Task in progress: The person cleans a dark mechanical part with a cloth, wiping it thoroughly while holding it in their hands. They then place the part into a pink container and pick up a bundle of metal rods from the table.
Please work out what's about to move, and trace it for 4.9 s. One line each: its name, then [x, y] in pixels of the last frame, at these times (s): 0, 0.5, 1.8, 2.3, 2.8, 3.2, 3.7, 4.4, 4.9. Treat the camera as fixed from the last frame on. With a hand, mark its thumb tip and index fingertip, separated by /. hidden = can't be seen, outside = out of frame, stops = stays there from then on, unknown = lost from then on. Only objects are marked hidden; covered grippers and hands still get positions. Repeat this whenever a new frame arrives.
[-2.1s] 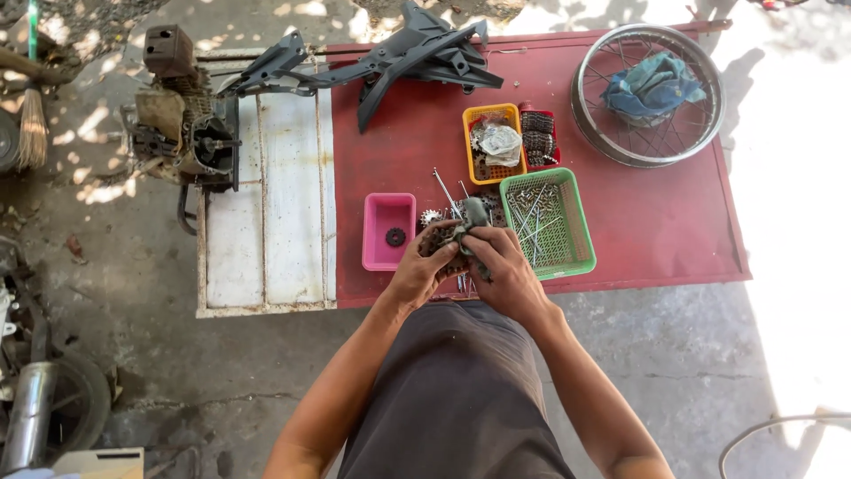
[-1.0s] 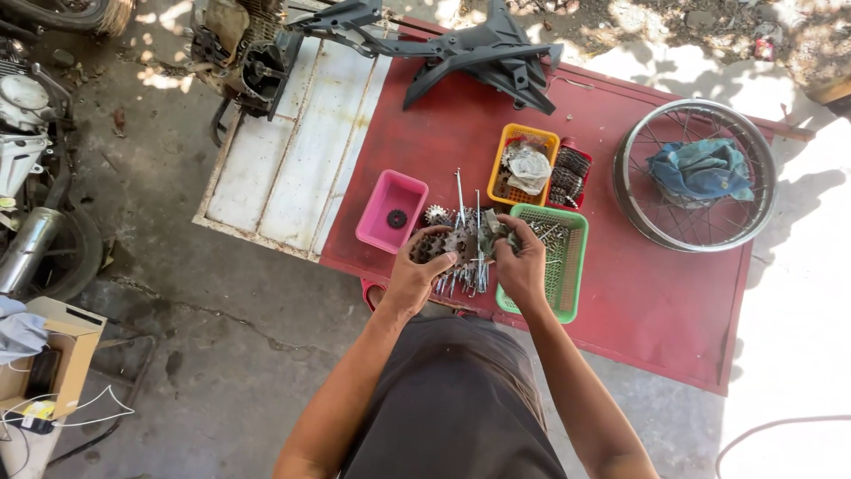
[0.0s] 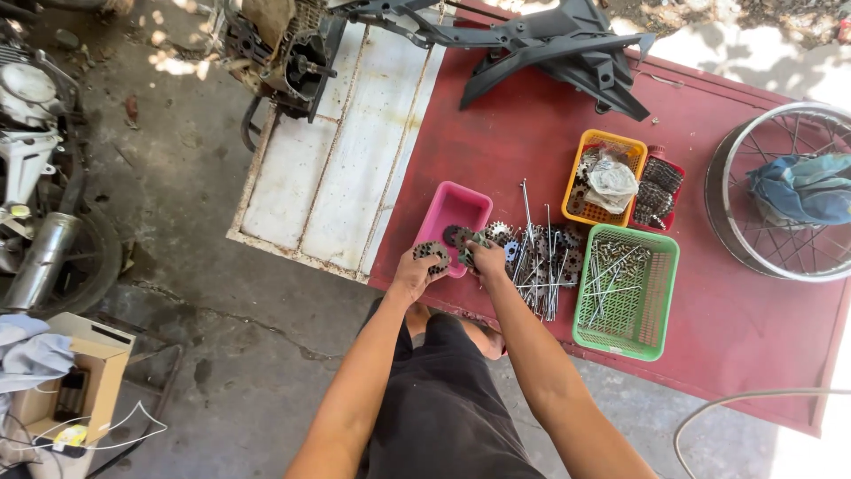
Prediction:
grey-green cloth: [472, 247] [493, 240] [578, 256] [581, 282] [664, 295] [689, 307] [670, 308] [685, 341] [621, 333]
rusty toothed sprocket: [429, 254] [445, 252] [523, 257] [544, 278] [613, 294] [636, 307] [570, 288] [587, 326] [590, 331]
dark toothed sprocket: hidden hidden [498, 256] [501, 285] [562, 338] [552, 333] [537, 327] [545, 356] [572, 353]
left hand: [440, 257]/[431, 241] [459, 256]/[453, 238] [517, 253]/[509, 239] [515, 239]/[506, 259] [588, 291]/[597, 282] [617, 312]/[623, 299] [551, 288]/[564, 284] [576, 325]/[604, 298] [579, 335]/[603, 293]
right hand: [469, 240]/[474, 242] [498, 234]/[496, 231] [562, 249]/[559, 266] [564, 274]/[555, 281] [641, 286]/[632, 291] [643, 307]/[659, 321] [654, 302]/[637, 303] [681, 352]/[667, 326] [629, 355]/[627, 336]

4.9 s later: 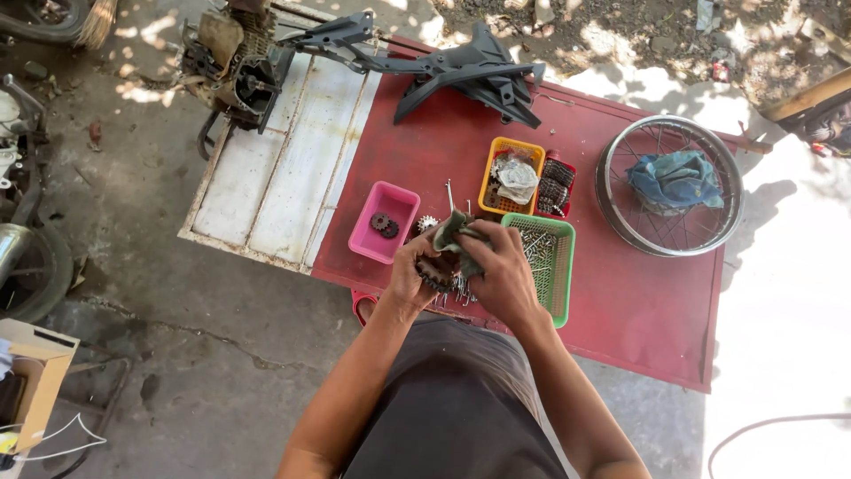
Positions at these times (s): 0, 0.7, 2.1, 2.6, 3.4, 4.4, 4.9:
grey-green cloth: [456, 238] [437, 228] [454, 216] [417, 213] [477, 211] [412, 222] [458, 230]
rusty toothed sprocket: [445, 253] [405, 219] hidden hidden [452, 232] [413, 216] [425, 223]
dark toothed sprocket: [433, 273] [368, 251] [427, 261] [384, 252] [430, 266] [386, 254] [396, 257]
left hand: [435, 255]/[454, 222] [376, 236]/[412, 197] [434, 244]/[458, 216] [397, 238]/[426, 214] [439, 251]/[461, 219] [396, 240]/[421, 216] [402, 243]/[435, 209]
right hand: [465, 258]/[459, 238] [425, 228]/[432, 211] [452, 244]/[450, 207] [411, 233]/[415, 203] [474, 236]/[469, 209] [409, 225]/[412, 216] [435, 229]/[452, 215]

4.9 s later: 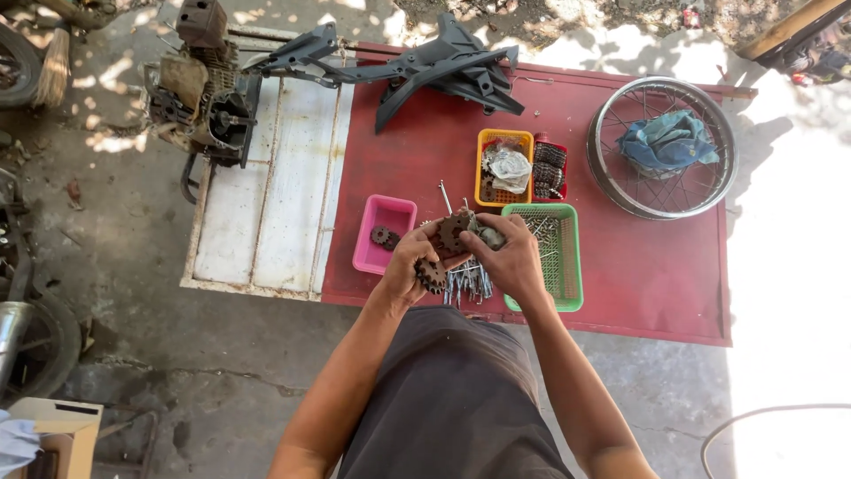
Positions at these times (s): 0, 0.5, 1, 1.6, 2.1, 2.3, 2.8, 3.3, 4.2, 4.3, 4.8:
grey-green cloth: [485, 234] [509, 242] [479, 232] [472, 237] [480, 231] [500, 223] [458, 238] [431, 252] [531, 228] [531, 229] [516, 232]
rusty toothed sprocket: [452, 234] [485, 228] [460, 240] [450, 243] [469, 244] [470, 233] [446, 231] [417, 249] [508, 236] [509, 237] [505, 246]
dark toothed sprocket: [429, 274] [467, 276] [439, 286] [424, 289] [458, 288] [456, 282] [426, 281] [399, 296] [500, 290] [501, 289] [492, 298]
left hand: [434, 259]/[458, 217] [468, 265]/[485, 211] [444, 272]/[468, 214] [430, 275]/[462, 227] [463, 275]/[476, 222] [457, 268]/[466, 212] [430, 266]/[449, 213] [410, 283]/[440, 238] [503, 277]/[505, 219] [506, 275]/[505, 218] [498, 284]/[509, 226]
right hand: [463, 237]/[476, 220] [500, 245]/[497, 230] [471, 223]/[471, 220] [458, 232]/[458, 224] [476, 229]/[468, 223] [492, 220]/[485, 213] [468, 254]/[460, 233] [429, 256]/[427, 244] [524, 232]/[523, 219] [527, 233]/[524, 220] [511, 239]/[510, 224]

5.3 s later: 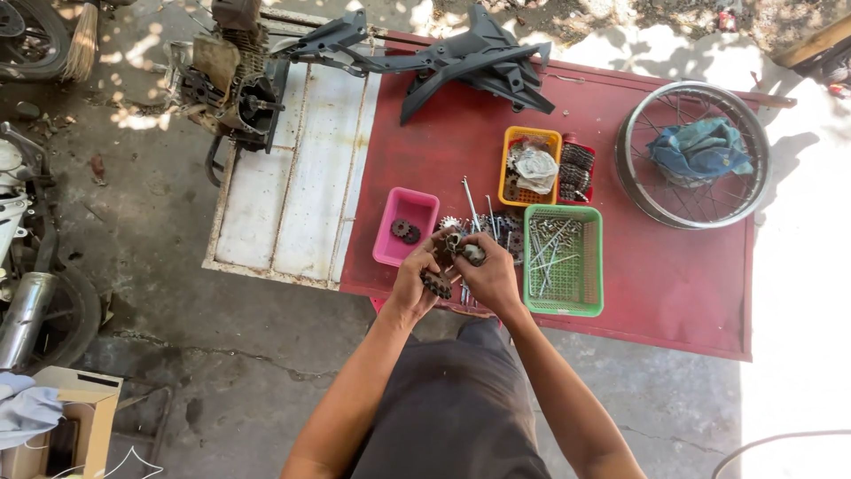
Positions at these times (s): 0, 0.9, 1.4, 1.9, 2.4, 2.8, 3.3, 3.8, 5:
grey-green cloth: [471, 251] [432, 230] [504, 236] [547, 248] [536, 211] [497, 233] [519, 242] [577, 242] [487, 264]
rusty toothed sprocket: [448, 246] [416, 222] stops
dark toothed sprocket: [436, 283] [393, 255] [477, 241] [535, 231] [493, 229] [462, 244] [478, 248] [547, 245] [465, 251]
left hand: [439, 271]/[454, 228] [383, 230]/[392, 240] [471, 228]/[484, 218] [520, 228]/[531, 212] [499, 232]/[505, 213] [464, 242]/[475, 226] [481, 240]/[496, 231] [540, 243]/[545, 225] [464, 246]/[477, 234]
right hand: [453, 261]/[457, 247] [424, 229]/[428, 223] [491, 234]/[493, 221] [530, 252]/[531, 235] [528, 208]/[536, 195] [480, 225]/[482, 222] [493, 233]/[504, 240] [574, 234]/[564, 220] [474, 254]/[476, 249]

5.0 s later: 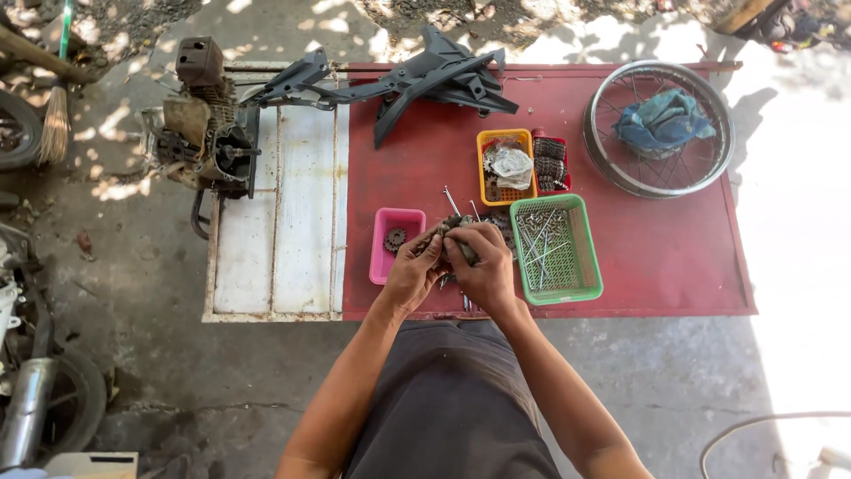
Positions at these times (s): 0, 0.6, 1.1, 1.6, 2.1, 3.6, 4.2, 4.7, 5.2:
grey-green cloth: [460, 246] [487, 231] [551, 212] [553, 211] [519, 210] [569, 213] [538, 222] [482, 234] [496, 236]
dark toothed sprocket: [440, 242] [462, 236] [516, 212] [522, 212] [495, 225] [529, 213] [516, 227] [467, 233] [475, 242]
left hand: [438, 237]/[448, 224] [462, 236]/[468, 218] [497, 220]/[501, 205] [502, 219]/[509, 209] [484, 221]/[494, 215] [517, 220]/[520, 204] [506, 225]/[510, 195] [457, 227]/[476, 204] [464, 238]/[479, 221]
right hand: [446, 239]/[447, 234] [473, 227]/[476, 213] [533, 214]/[525, 191] [536, 222]/[535, 187] [501, 214]/[502, 195] [556, 215]/[560, 199] [523, 230]/[523, 210] [467, 236]/[469, 223] [481, 231]/[482, 220]

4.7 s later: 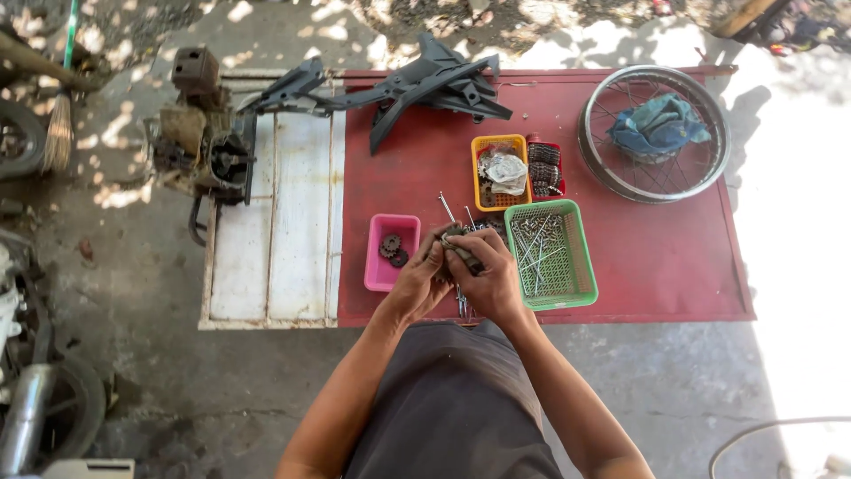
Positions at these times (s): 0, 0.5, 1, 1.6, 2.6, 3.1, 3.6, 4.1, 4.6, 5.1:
grey-green cloth: [461, 249] [476, 251] [540, 240] [527, 240] [462, 231] [509, 239] [523, 238] [499, 239] [441, 259] [457, 237]
dark toothed sprocket: [448, 247] [456, 257] [506, 241] [514, 256] [444, 257] [483, 240] [510, 258] [477, 251] [426, 254] [445, 256]
left hand: [437, 242]/[457, 218] [445, 252]/[460, 236] [486, 238]/[500, 218] [507, 252]/[517, 239] [434, 250]/[449, 235] [466, 234]/[476, 215] [497, 251]/[507, 237] [460, 244]/[471, 231] [415, 242]/[432, 230] [441, 242]/[454, 236]
right hand: [447, 251]/[448, 238] [461, 245]/[462, 235] [524, 239]/[521, 227] [513, 237]/[510, 229] [456, 233]/[456, 224] [497, 249]/[496, 241] [512, 236]/[510, 228] [489, 241]/[488, 234] [432, 269]/[431, 261] [451, 247]/[451, 238]

